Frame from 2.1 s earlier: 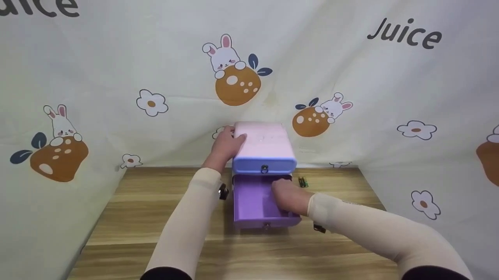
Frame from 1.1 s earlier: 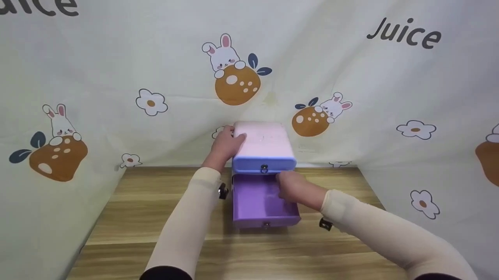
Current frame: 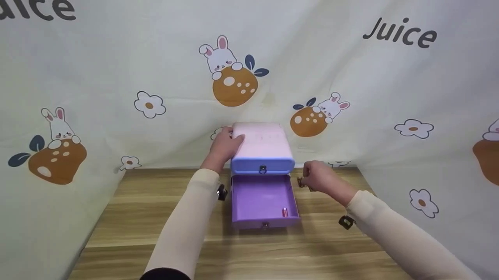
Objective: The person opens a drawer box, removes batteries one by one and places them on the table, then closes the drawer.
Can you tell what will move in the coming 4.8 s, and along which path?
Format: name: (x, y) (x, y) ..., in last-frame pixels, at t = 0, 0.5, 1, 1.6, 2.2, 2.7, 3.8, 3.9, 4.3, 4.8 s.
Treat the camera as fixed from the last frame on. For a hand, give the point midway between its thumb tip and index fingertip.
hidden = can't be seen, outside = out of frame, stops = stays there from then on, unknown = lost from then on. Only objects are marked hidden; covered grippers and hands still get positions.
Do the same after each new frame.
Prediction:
right hand: (302, 182) (309, 177) (310, 174) (310, 173) (309, 172) (308, 172) (306, 174) stops

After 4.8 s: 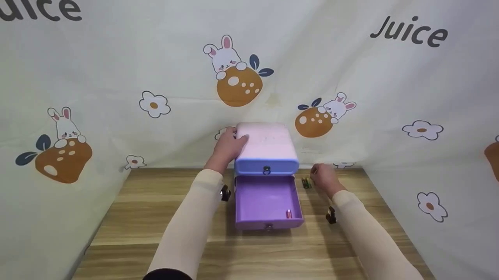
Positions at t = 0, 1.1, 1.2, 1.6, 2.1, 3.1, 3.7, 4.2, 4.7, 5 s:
right hand: (310, 178) (308, 179) (308, 180) (308, 179) (310, 179) (301, 184) (280, 199) (276, 207) (281, 211) (282, 210)

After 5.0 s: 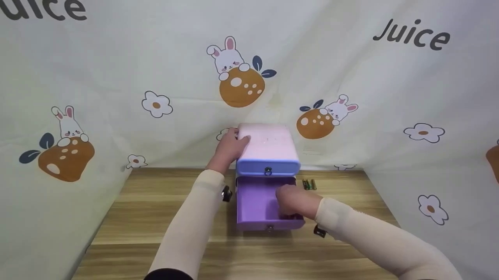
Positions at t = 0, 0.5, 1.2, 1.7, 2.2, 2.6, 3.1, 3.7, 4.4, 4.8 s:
red battery: hidden hidden hidden (276, 201) (279, 195) (285, 190) (294, 186) (303, 180) (315, 172) (321, 169)
right hand: (283, 211) (284, 211) (279, 213) (274, 210) (274, 202) (282, 195) (289, 192) (299, 186) (310, 177) (315, 174)

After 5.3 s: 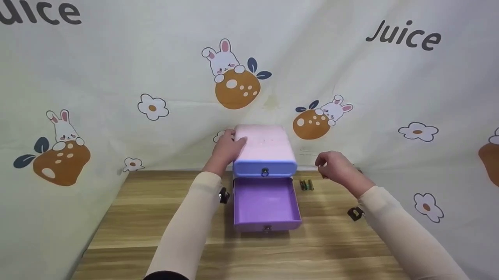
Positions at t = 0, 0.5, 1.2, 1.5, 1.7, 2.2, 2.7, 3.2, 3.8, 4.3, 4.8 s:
red battery: (320, 165) (321, 164) (322, 164) (321, 166) (321, 167) (319, 171) (317, 175) (316, 179) (315, 183) stops
right hand: (315, 171) (317, 169) (317, 167) (317, 169) (316, 170) (314, 173) (312, 176) (310, 178) (310, 180) stops

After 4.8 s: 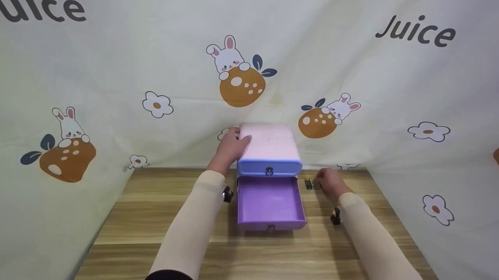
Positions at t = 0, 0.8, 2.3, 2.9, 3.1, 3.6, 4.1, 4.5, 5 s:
right hand: (315, 182) (315, 181) (302, 199) (273, 244) (269, 244) stops

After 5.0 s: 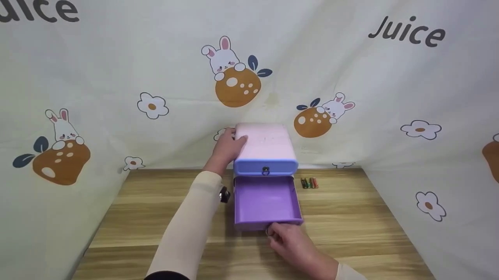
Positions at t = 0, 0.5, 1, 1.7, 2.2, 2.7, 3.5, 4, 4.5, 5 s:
purple plastic drawer: (267, 204) (267, 203) (267, 200) (266, 197) (266, 196) (266, 194) (266, 192) (265, 190) stops
right hand: (266, 240) (265, 236) (264, 233) (262, 232) (262, 230) (261, 228) (260, 225) (259, 223) (259, 220) (259, 217)

